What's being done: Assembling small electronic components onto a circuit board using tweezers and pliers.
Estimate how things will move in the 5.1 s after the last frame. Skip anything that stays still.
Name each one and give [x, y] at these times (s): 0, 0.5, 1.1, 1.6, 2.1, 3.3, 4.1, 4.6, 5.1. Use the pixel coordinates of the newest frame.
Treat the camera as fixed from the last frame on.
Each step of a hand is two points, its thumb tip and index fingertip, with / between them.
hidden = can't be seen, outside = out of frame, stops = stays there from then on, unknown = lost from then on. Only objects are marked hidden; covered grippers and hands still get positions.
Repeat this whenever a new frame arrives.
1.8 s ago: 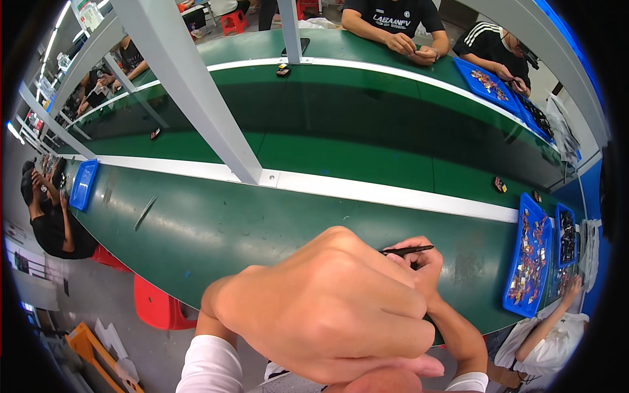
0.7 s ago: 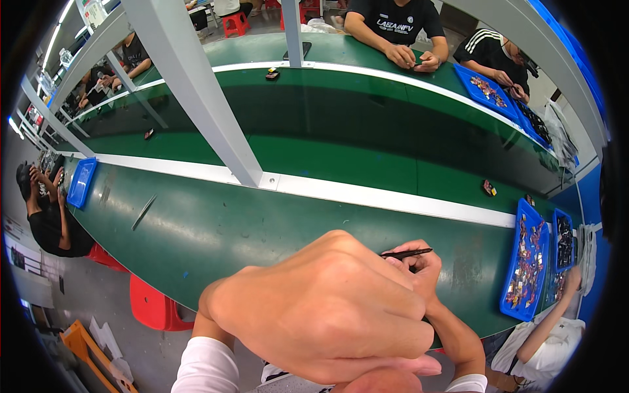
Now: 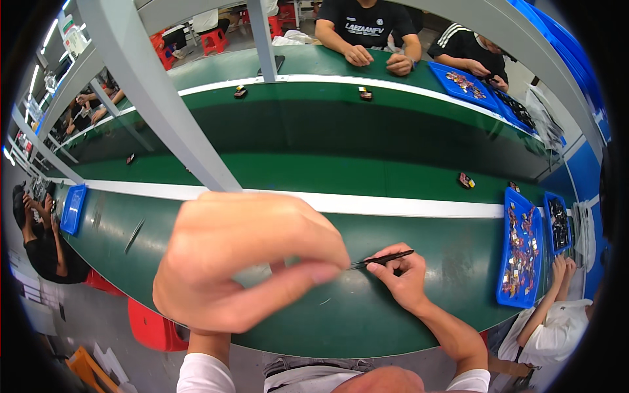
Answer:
black tweezers: [384, 258] [375, 257] [365, 255] [365, 255] [387, 253] [393, 252] [395, 252] [395, 252] [396, 261]
small black casing with circuit board and battery: [466, 181] [466, 181] [466, 181] [455, 176] [371, 231] [363, 249] [364, 249] [363, 250] [365, 254]
left hand: [322, 279]/[334, 271] [322, 170]/[312, 182] [437, 164]/[432, 165] [433, 164]/[428, 166] [347, 220]/[347, 219] [357, 249]/[359, 239] [357, 250]/[360, 239] [357, 249]/[360, 240] [356, 249]/[361, 244]
right hand: [371, 265]/[377, 256] [361, 263]/[368, 256] [354, 263]/[362, 255] [352, 263]/[359, 255] [368, 261]/[376, 255] [380, 257]/[387, 251] [381, 256]/[387, 251] [382, 257]/[389, 252] [378, 263]/[386, 261]

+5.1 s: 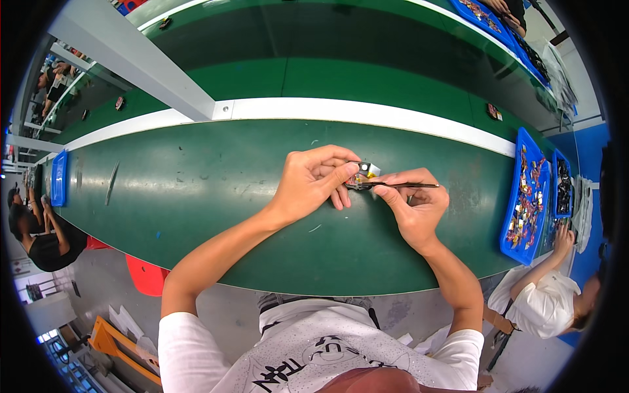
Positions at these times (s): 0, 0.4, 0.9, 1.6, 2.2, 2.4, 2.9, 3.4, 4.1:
black tweezers: [398, 185] [396, 188] [398, 187] [392, 194] [388, 204] [386, 210] [384, 209] [368, 200] [361, 191]
small black casing with circuit board and battery: [363, 175] [362, 173] [360, 172] [361, 172] [362, 176] [362, 176] [360, 175] [357, 173] [299, 56]
left hand: [351, 166]/[357, 161] [351, 167]/[356, 158] [349, 164]/[354, 158] [350, 165]/[354, 158] [352, 167]/[357, 161] [352, 167]/[356, 159] [356, 174]/[356, 161] [350, 172]/[349, 162] [287, 49]/[274, 40]
right hand: [377, 185]/[387, 183] [376, 187]/[387, 184] [379, 186]/[391, 182] [373, 192]/[384, 187] [375, 197]/[378, 198] [376, 200]/[375, 199] [375, 201]/[373, 198] [366, 193]/[364, 194] [348, 190]/[356, 188]

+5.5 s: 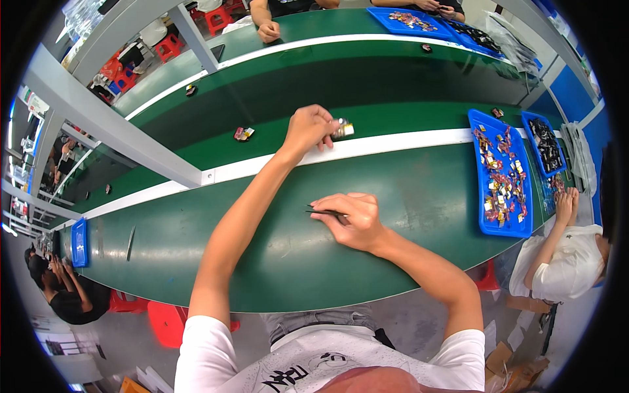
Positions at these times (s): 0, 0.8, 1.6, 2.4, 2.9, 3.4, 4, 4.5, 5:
black tweezers: [326, 211] [345, 197] [347, 192] [348, 191] [350, 196] [347, 205] stops
small black casing with circuit board and battery: [341, 129] [304, 194] [307, 192] [310, 194] [315, 199] stops
left hand: [336, 123]/[330, 126] [305, 192]/[308, 190] [309, 197]/[308, 188] [308, 197]/[309, 186] stops
right hand: [317, 214]/[320, 208] [332, 203]/[338, 195] [334, 198]/[341, 191] [335, 199]/[341, 191] [333, 203]/[340, 198] [331, 206]/[337, 202] stops

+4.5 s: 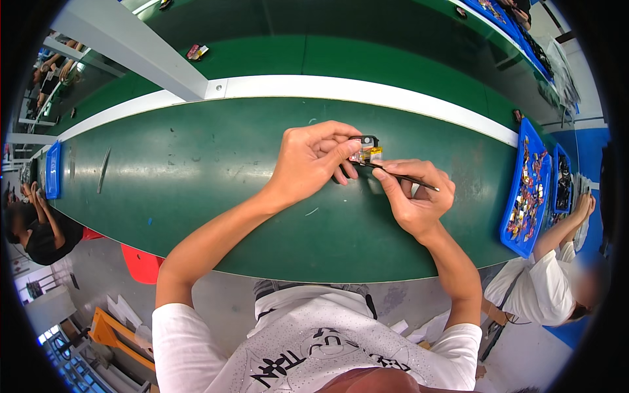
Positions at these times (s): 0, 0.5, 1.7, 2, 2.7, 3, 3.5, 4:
black tweezers: [399, 176] [399, 177] [398, 180] [395, 182] [415, 147] [415, 148] [382, 160] [380, 163]
small black casing with circuit board and battery: [367, 150] [368, 151] [351, 163] [337, 176] [323, 127] [312, 94] [280, 15] [280, 15]
left hand: [355, 145]/[359, 136] [354, 144]/[359, 136] [360, 153]/[362, 137] [363, 145]/[362, 134] [348, 76]/[347, 80] [333, 33]/[319, 30] [323, 85]/[307, 93] [332, 107]/[311, 120]
right hand: [379, 169]/[390, 168] [379, 171]/[389, 169] [377, 170]/[382, 168] [377, 169]/[383, 170] [401, 146]/[413, 137] [393, 144]/[405, 135] [363, 158]/[373, 152] [365, 162]/[375, 155]

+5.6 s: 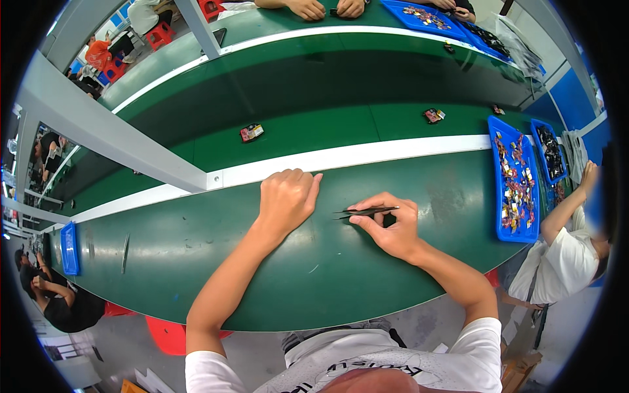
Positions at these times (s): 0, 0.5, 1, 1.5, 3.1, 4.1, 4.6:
left hand: [317, 177]/[303, 191] [316, 176]/[302, 190] [316, 177]/[302, 191] [312, 177]/[298, 190] [310, 173]/[297, 188] [307, 180]/[314, 172] [308, 179]/[315, 170]

